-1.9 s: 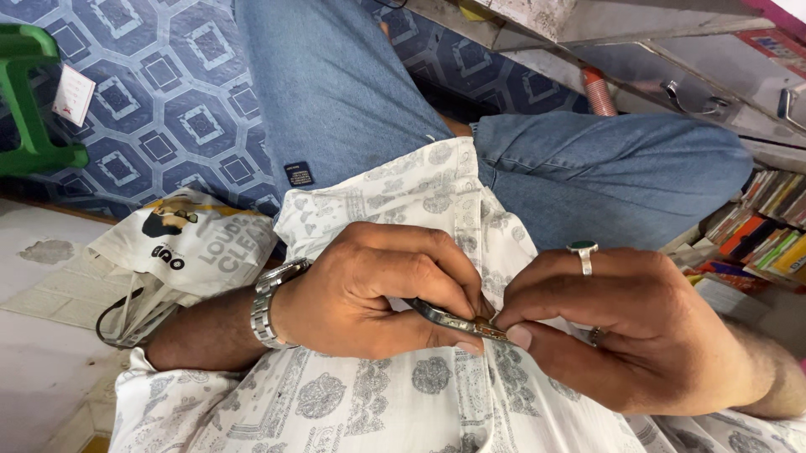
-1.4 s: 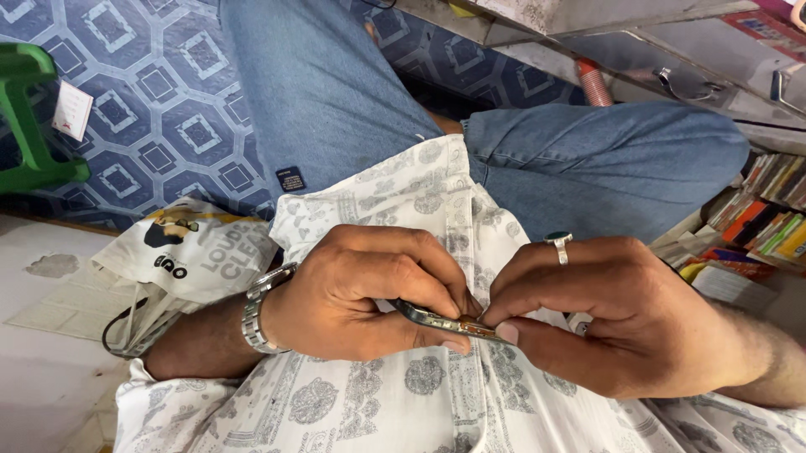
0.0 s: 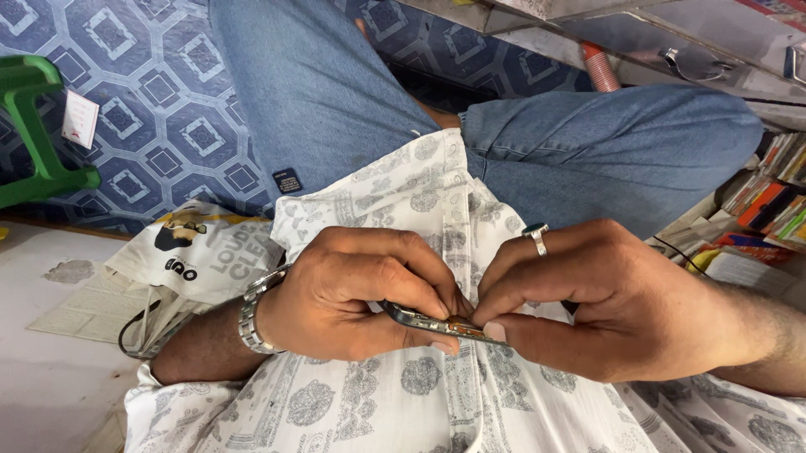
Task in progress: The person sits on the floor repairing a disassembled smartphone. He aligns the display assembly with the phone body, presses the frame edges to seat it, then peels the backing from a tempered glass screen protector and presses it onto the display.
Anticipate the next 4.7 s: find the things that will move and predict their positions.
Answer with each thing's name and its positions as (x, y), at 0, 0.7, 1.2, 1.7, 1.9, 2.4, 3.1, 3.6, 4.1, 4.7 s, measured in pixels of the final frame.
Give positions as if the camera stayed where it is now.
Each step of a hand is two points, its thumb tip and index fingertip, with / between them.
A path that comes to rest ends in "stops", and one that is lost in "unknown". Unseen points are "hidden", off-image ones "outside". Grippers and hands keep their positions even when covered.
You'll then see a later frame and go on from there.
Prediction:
disassembled smartphone: (452, 328) (455, 327) (460, 320) (465, 315) (464, 316) (467, 311) (473, 303) stops
left hand: (441, 353)/(440, 317) (440, 345)/(442, 313) (441, 338)/(443, 306) (444, 331)/(446, 300) (443, 332)/(445, 301) (449, 328)/(447, 298) (458, 322)/(453, 289) (457, 318)/(452, 286) stops
right hand: (508, 339)/(483, 331) (507, 335)/(484, 329) (501, 328)/(479, 325) (507, 318)/(481, 319) (507, 317)/(481, 319) (509, 314)/(484, 315) (515, 308)/(490, 304) (512, 303)/(491, 303) stops

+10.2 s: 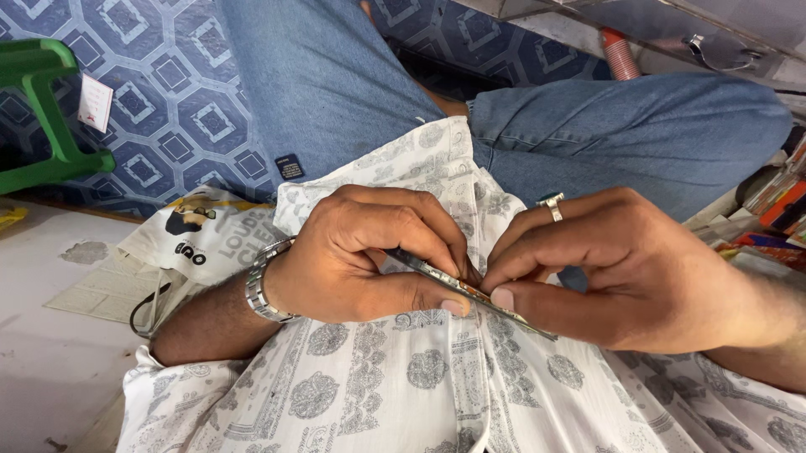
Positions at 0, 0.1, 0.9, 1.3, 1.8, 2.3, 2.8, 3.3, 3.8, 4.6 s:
right hand: (512, 303)/(493, 297) (510, 304)/(491, 295) (513, 311)/(490, 300) (516, 312)/(496, 302) (514, 314)/(493, 303) (523, 314)/(495, 297) (511, 316)/(488, 295) (500, 313)/(479, 300) (498, 315)/(481, 302) (506, 318)/(489, 304)

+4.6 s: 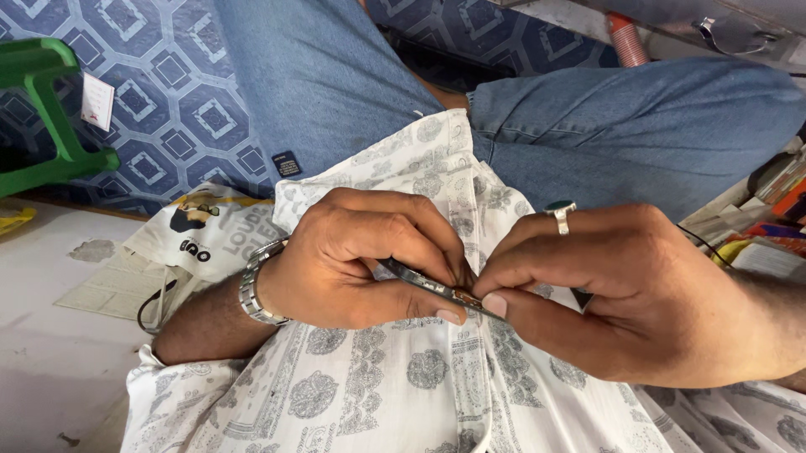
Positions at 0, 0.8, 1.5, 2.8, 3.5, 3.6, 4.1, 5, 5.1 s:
disassembled smartphone: (455, 296) (461, 298) (460, 300) (467, 300) stops
right hand: (505, 315)/(487, 301) (519, 320)/(500, 306) (516, 324)/(492, 308) (524, 322)/(500, 312) (521, 325)/(503, 321) (523, 322)/(505, 320) (525, 325)/(500, 320) (523, 320)/(497, 315) (522, 319)/(495, 313)

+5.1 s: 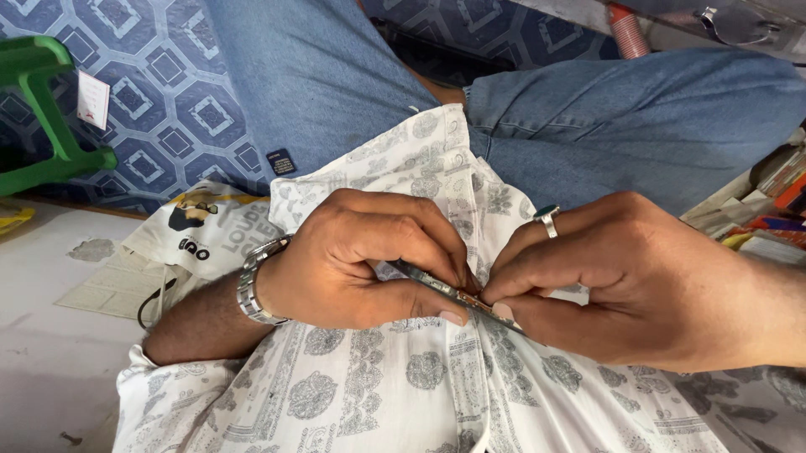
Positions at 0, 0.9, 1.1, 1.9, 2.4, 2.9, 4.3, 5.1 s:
disassembled smartphone: (463, 299) (470, 297) (481, 296) (488, 287) stops
left hand: (448, 321)/(453, 291) (455, 316)/(453, 285) (464, 314)/(460, 283) (480, 304)/(471, 274) (484, 301)/(478, 270) stops
right hand: (518, 320)/(491, 314) (516, 314)/(492, 306) (527, 309)/(501, 302) (542, 301)/(516, 289) (548, 295)/(522, 285) stops

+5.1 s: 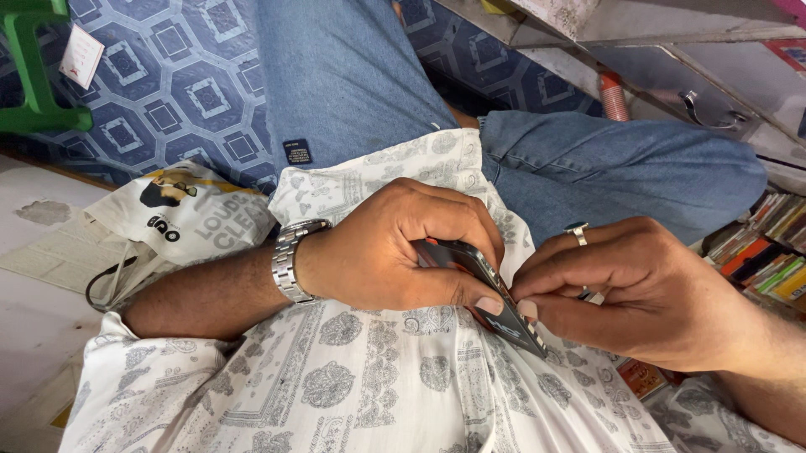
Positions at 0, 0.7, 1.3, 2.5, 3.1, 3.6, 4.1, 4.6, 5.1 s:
disassembled smartphone: (487, 296) (491, 296) (492, 295) (501, 276) (507, 236) (475, 331) (483, 345) (489, 367) (502, 377)
left hand: (487, 312)/(484, 282) (490, 315)/(483, 284) (491, 313)/(486, 280) (509, 284)/(500, 255) (499, 257)/(483, 213) (457, 379)/(445, 335) (461, 394)/(445, 350) (439, 419)/(448, 403) outside/(461, 440)
right hand: (539, 313)/(519, 304) (541, 314)/(521, 305) (546, 314)/(523, 305) (555, 287)/(533, 276) (542, 318)/(548, 247) (503, 330)/(519, 291) (505, 357)/(522, 306) (507, 384)/(540, 356) (523, 406)/(564, 367)

